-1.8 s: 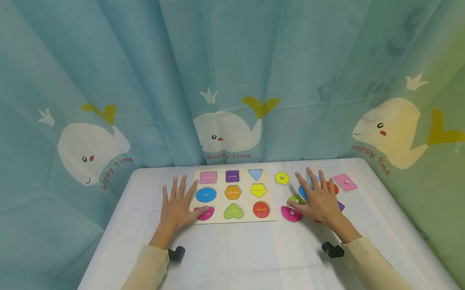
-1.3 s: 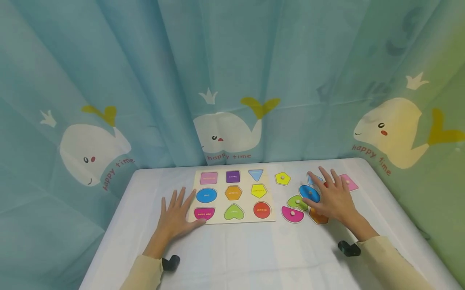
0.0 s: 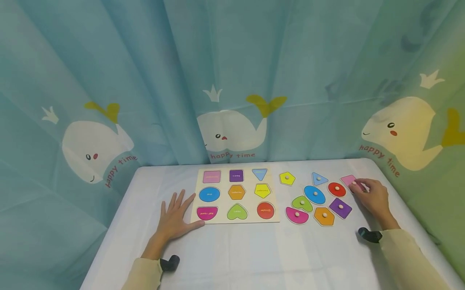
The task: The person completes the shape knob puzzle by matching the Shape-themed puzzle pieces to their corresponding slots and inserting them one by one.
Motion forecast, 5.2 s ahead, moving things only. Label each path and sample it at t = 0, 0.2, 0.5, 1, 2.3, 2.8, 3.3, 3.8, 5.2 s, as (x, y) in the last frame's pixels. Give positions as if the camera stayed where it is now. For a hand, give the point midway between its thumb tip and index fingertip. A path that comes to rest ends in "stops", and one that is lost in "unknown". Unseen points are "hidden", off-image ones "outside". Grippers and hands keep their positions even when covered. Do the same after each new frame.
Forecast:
pink rectangle puzzle piece: (352, 184) (352, 184) (352, 183) (351, 183) (291, 163) (263, 166) (234, 173) (214, 176) (212, 178)
right hand: (355, 183) (356, 183) (356, 184) (356, 184) (293, 164) (264, 165) (235, 171) (214, 175) (212, 178)

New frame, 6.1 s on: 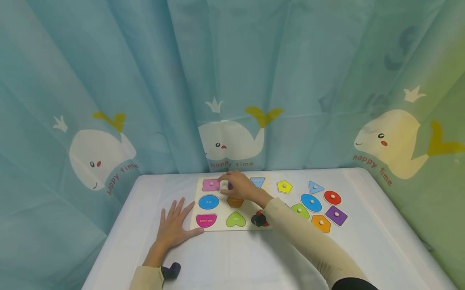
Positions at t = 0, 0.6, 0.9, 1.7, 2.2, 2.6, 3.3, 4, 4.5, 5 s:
purple square puzzle piece: (336, 215) (336, 215) (336, 215) (336, 215) (336, 215) (336, 213) (336, 214) (334, 211) (324, 197) (303, 187)
right hand: (219, 188) (247, 189) (266, 188) (325, 201) (336, 211) (337, 213) (337, 214) (337, 212) (327, 197) (305, 186)

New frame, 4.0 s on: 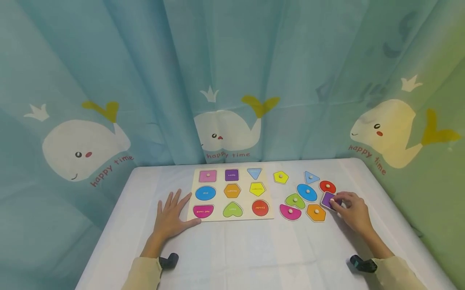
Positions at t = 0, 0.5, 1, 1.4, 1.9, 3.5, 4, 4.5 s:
purple square puzzle piece: (330, 201) (320, 187) (300, 178) (280, 173) (256, 171) (232, 175) stops
right hand: (332, 202) (323, 188) (302, 178) (281, 173) (256, 171) (231, 175) stops

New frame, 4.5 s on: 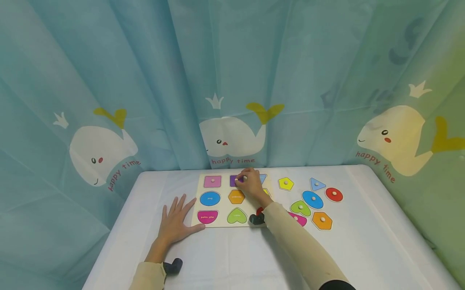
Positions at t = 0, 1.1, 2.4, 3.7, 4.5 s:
right hand: (235, 181) (258, 174) (317, 181) stops

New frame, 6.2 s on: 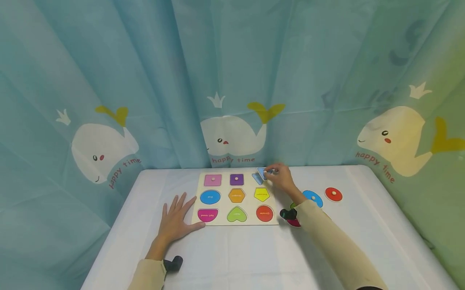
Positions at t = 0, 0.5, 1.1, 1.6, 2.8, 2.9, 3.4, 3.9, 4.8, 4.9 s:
right hand: (266, 173) (261, 176) (260, 178) (260, 178) (278, 178) (284, 179) (304, 188) (312, 195) (314, 198) (314, 198)

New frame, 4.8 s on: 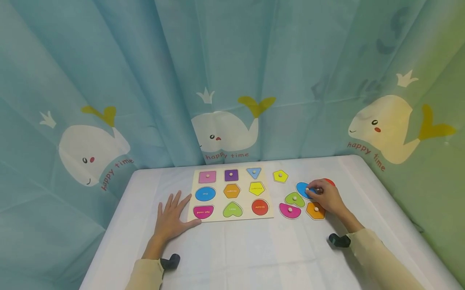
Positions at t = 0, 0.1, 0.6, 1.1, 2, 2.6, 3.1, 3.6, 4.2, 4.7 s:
blue oval puzzle piece: (307, 190) (307, 190) (306, 190) (300, 182) (256, 176) (232, 179) (215, 186) (206, 191) stops
right hand: (308, 191) (308, 191) (308, 190) (302, 182) (257, 175) (232, 178) (214, 185) (206, 190) stops

